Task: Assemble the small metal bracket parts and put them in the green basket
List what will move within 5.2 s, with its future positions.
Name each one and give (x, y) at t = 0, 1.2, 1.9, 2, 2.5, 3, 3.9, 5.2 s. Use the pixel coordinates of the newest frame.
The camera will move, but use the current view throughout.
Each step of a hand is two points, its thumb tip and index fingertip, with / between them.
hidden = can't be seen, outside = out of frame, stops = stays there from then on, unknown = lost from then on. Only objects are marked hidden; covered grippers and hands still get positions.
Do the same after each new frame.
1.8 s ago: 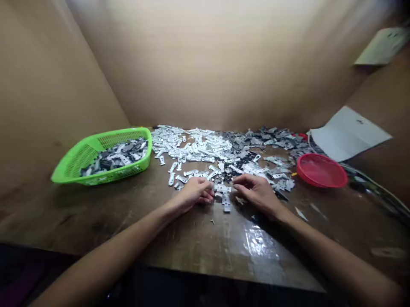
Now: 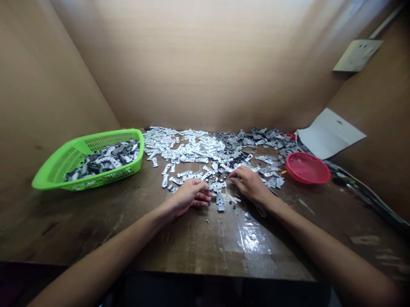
silver metal bracket: (217, 186) (219, 195) (220, 195) (218, 197) (215, 199) (216, 195) (218, 190) (217, 190)
flat slotted metal plate: hidden hidden hidden hidden hidden hidden (251, 167) (237, 168)
left hand: (211, 187)/(209, 190) (214, 194)/(211, 199) (215, 195)/(212, 200) (216, 195)/(213, 201) (215, 195)/(213, 201) (215, 193)/(213, 201) (213, 190)/(208, 195) (214, 191)/(209, 196)
right hand: (233, 179)/(231, 179) (233, 183)/(229, 181) (227, 189)/(225, 188) (223, 191)/(222, 190) (217, 201)/(218, 197) (217, 200)/(218, 199) (250, 170)/(248, 170) (241, 172)/(238, 166)

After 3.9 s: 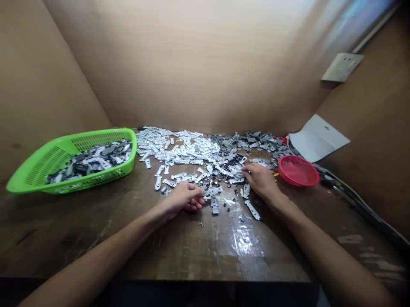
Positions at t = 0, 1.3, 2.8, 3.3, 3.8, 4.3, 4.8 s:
silver metal bracket: (213, 193) (212, 193) (212, 198) (213, 197) (156, 182) (139, 182) (139, 182)
flat slotted metal plate: (245, 170) (231, 171) (213, 192) (213, 192) hidden hidden hidden
heap of small metal parts: (209, 171) (209, 171) (209, 171) (209, 171) (209, 171) (207, 175) (221, 170)
left hand: (207, 193)/(203, 198) (208, 193)/(203, 199) (206, 195)/(204, 199) (210, 192)/(206, 199) (154, 184)/(147, 191) (187, 193)/(183, 172) (220, 176)/(220, 165)
right hand: (244, 172)/(242, 172) (235, 175)/(233, 168) (223, 189)/(223, 188) (222, 188)/(226, 195) (224, 191)/(219, 179) (215, 217)/(205, 198) (225, 199)/(220, 187)

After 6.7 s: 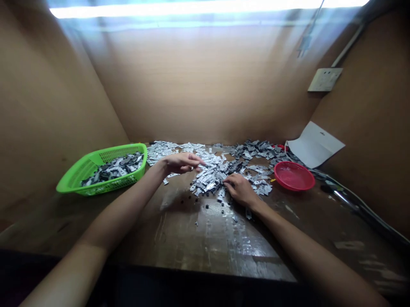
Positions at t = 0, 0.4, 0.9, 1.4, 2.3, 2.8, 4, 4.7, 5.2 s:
left hand: (200, 166)/(204, 167) (214, 169)/(215, 167) (210, 202)/(213, 202) (204, 201)/(205, 205) (206, 197)/(203, 202) (205, 196)/(201, 201) (203, 194)/(200, 199) (202, 192)/(202, 197) (204, 195)/(201, 201)
right hand: (226, 184)/(223, 183) (228, 184)/(223, 180) (226, 182)/(223, 181) (212, 204)/(210, 206) (217, 190)/(217, 190) (221, 188)/(218, 188) (219, 191)/(219, 191) (216, 195)/(215, 194) (220, 186)/(217, 184)

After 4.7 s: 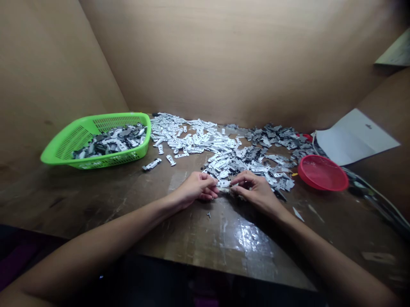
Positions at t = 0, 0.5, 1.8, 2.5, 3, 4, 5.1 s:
flat slotted metal plate: hidden hidden hidden hidden hidden (245, 166) (226, 186)
right hand: (236, 187)/(234, 186) (237, 176)/(233, 173) (224, 191)/(224, 190) (227, 190)/(223, 190) (226, 191)/(222, 190) (255, 169)/(250, 164) (236, 182)/(236, 182)

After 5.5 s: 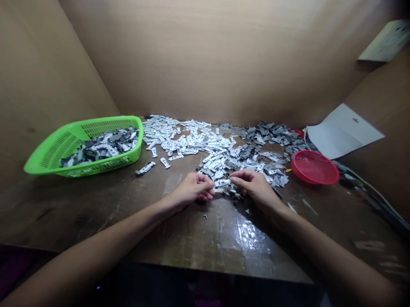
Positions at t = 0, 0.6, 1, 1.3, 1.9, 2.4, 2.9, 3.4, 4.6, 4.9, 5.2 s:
silver metal bracket: (221, 189) (219, 187) (177, 168) stops
silver metal bracket: hidden hidden hidden (223, 173) (221, 191) (220, 191) (218, 192) (218, 189) (222, 194) stops
left hand: (217, 183)/(213, 190) (216, 181)/(211, 186) (176, 162)/(170, 162) (213, 174)/(212, 179) (221, 191)/(219, 199) (217, 192)/(214, 202) (219, 193)/(214, 203) (218, 190)/(214, 200) (223, 194)/(217, 207) (221, 194)/(216, 205) (221, 190)/(217, 201)
right hand: (233, 179)/(232, 178) (233, 177)/(230, 183) (242, 170)/(237, 168) (235, 177)/(231, 173) (230, 175)/(226, 170) (231, 177)/(230, 176) (224, 188)/(225, 189) (225, 190)/(226, 190) (228, 187)/(228, 193) (231, 182)/(229, 187) (231, 186)/(235, 194)

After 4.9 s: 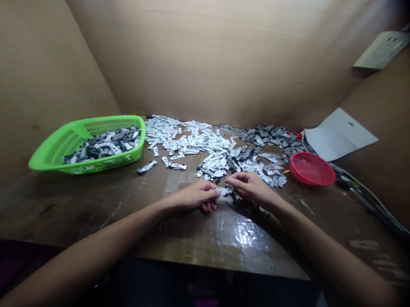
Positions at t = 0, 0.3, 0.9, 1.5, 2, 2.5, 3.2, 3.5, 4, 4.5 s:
left hand: (222, 192)/(217, 203) (222, 188)/(218, 200) (216, 188)/(213, 191) (216, 189)/(212, 192) (218, 190)/(214, 194) stops
right hand: (232, 181)/(230, 186) (232, 185)/(235, 192) (238, 173)/(238, 177) (239, 173)/(236, 170) (233, 183)/(232, 182) (222, 192)/(218, 192) (238, 171)/(230, 164) (242, 168)/(237, 162) (240, 174)/(232, 169) (271, 204)/(259, 198)

